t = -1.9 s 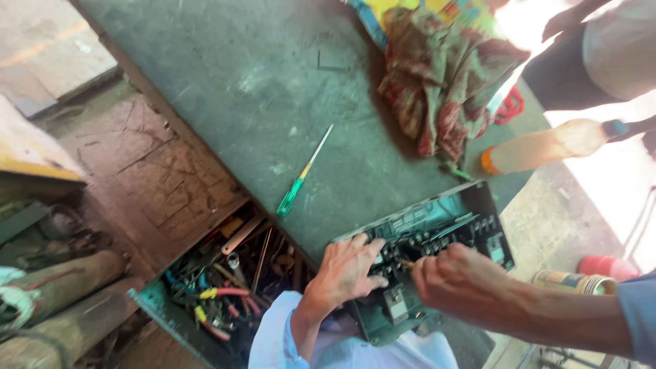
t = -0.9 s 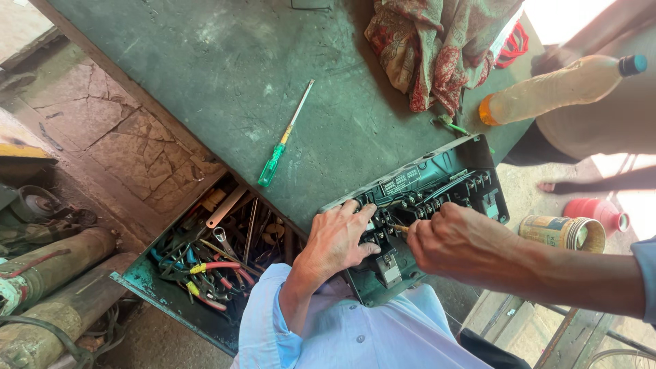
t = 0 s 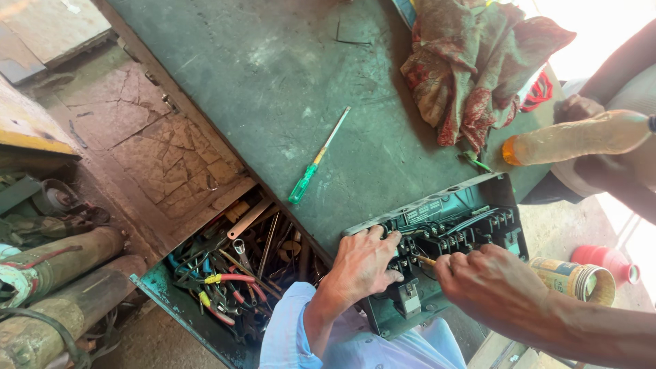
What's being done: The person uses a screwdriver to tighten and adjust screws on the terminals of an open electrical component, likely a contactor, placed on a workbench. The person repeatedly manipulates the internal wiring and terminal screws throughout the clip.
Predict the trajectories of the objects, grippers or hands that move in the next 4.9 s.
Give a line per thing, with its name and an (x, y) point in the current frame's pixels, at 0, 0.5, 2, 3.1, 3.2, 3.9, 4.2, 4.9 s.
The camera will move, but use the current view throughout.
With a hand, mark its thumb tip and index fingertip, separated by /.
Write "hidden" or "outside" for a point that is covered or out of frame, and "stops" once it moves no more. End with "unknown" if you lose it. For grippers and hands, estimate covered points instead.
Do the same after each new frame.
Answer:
green-handled screwdriver with yellow shaft sleeve: (429, 262) (428, 260) (441, 270) (419, 258) (415, 258) hidden hidden hidden
left hand: (400, 282)/(396, 236) (400, 280)/(396, 237) (391, 282)/(393, 232) (391, 279)/(395, 226) (388, 278)/(390, 230) (389, 270)/(389, 223) (394, 266)/(394, 228) (407, 256)/(406, 247)
right hand: (468, 280)/(461, 264) (457, 274)/(455, 264) (455, 293)/(464, 277) (448, 270)/(443, 265) (444, 271)/(446, 269) (433, 258)/(440, 254) (442, 260)/(447, 256) (424, 255)/(432, 252)

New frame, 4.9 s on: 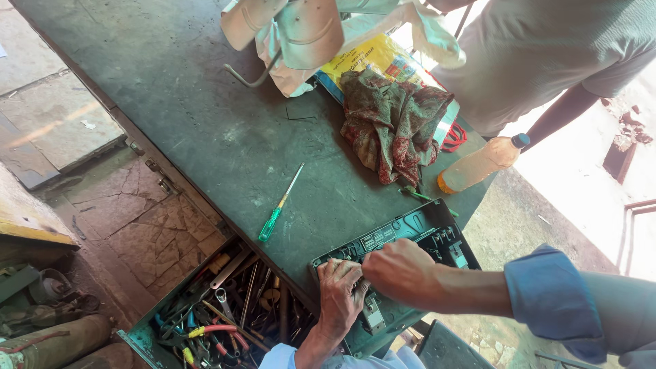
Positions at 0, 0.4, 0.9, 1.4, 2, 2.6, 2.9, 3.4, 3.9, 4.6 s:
green-handled screwdriver with yellow shaft sleeve: hidden hidden hidden hidden hidden hidden hidden hidden (396, 284) (381, 281)
right hand: (381, 279)/(387, 274) (390, 283)/(394, 281) (388, 281)/(394, 276) (387, 283)/(394, 275) (384, 282)/(388, 274) (384, 285)/(388, 275) (380, 279)/(384, 273) (359, 301)/(372, 283) (395, 305)/(389, 300) (426, 234)/(446, 196)

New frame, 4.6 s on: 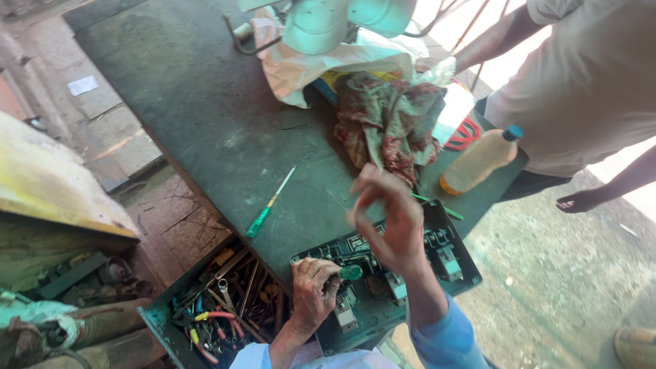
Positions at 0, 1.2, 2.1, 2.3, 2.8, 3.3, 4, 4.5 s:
green-handled screwdriver with yellow shaft sleeve: (348, 273) (336, 270) hidden hidden hidden hidden (333, 263) (329, 267)
left hand: (343, 277)/(339, 270) (336, 273)/(332, 267) (325, 273)/(322, 267) (324, 271)/(318, 261) (322, 275)/(315, 255) (336, 275)/(336, 263) (344, 282)/(332, 259) (343, 283)/(325, 253)
right hand: (346, 217)/(362, 178) (361, 164)/(425, 126) (314, 274)/(309, 267) (316, 276)/(310, 278) (322, 269)/(311, 276) (332, 269)/(323, 279) (336, 267)/(351, 259) (332, 269)/(337, 261)

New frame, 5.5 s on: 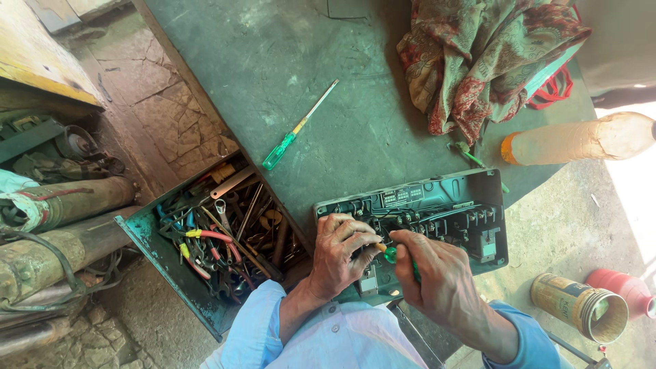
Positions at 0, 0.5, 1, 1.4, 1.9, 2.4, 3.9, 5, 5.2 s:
green-handled screwdriver with yellow shaft sleeve: (390, 253) (385, 250) (380, 246) (379, 246) (380, 246) (384, 251) (364, 252) (370, 268) (370, 266)
left hand: (382, 249)/(378, 238) (377, 247)/(376, 240) (377, 250)/(375, 241) (378, 249)/(375, 240) (378, 249)/(377, 240) (378, 251)/(376, 242) (364, 260)/(360, 233) (330, 245)/(352, 234) (330, 246)/(354, 234)
right hand: (397, 248)/(395, 233) (399, 282)/(382, 292) (418, 262)/(402, 267) (419, 265)/(404, 266) (419, 261)/(408, 262) (425, 263)/(416, 256) (385, 261)/(371, 251) (373, 288)/(370, 262) (370, 288)/(369, 261)

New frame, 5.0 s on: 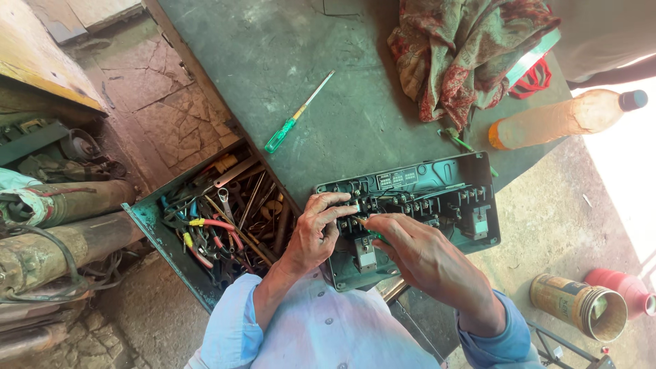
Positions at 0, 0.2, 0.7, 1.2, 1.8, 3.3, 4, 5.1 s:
green-handled screwdriver with yellow shaft sleeve: (371, 231) (371, 229) (377, 224) (378, 225) (379, 223) (376, 234) (350, 222) (347, 224)
left hand: (332, 222)/(354, 210) (333, 223)/(355, 209) (334, 223)/(355, 209) (334, 224)/(354, 208) (336, 222)/(356, 207) (368, 226)/(369, 217) (358, 228)/(355, 222) (355, 233)/(356, 226)
right hand: (374, 251)/(371, 224) (371, 250)/(370, 224) (371, 235)/(373, 204) (379, 240)/(381, 207) (376, 233)/(380, 205) (546, 269)/(508, 224) outside/(640, 333) (416, 134)/(459, 78)

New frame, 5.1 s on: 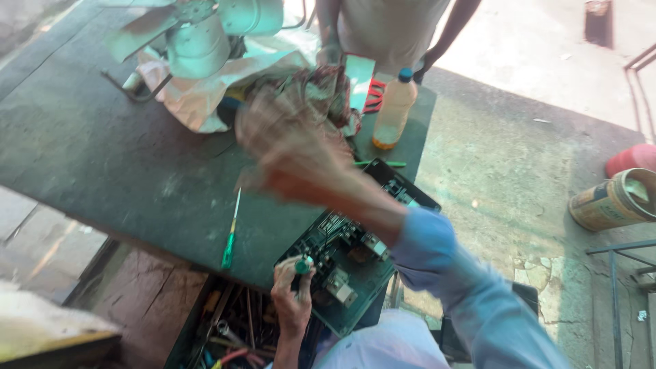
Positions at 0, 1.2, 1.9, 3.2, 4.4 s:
left hand: (313, 268)/(310, 263) (304, 268)/(298, 261) (307, 270)/(304, 263) (298, 278)/(301, 264) (308, 276)/(301, 267)
right hand: (258, 178)/(255, 129) (298, 275)/(275, 286) (295, 272)/(285, 284) (281, 281)/(278, 282) (289, 277)/(276, 289)

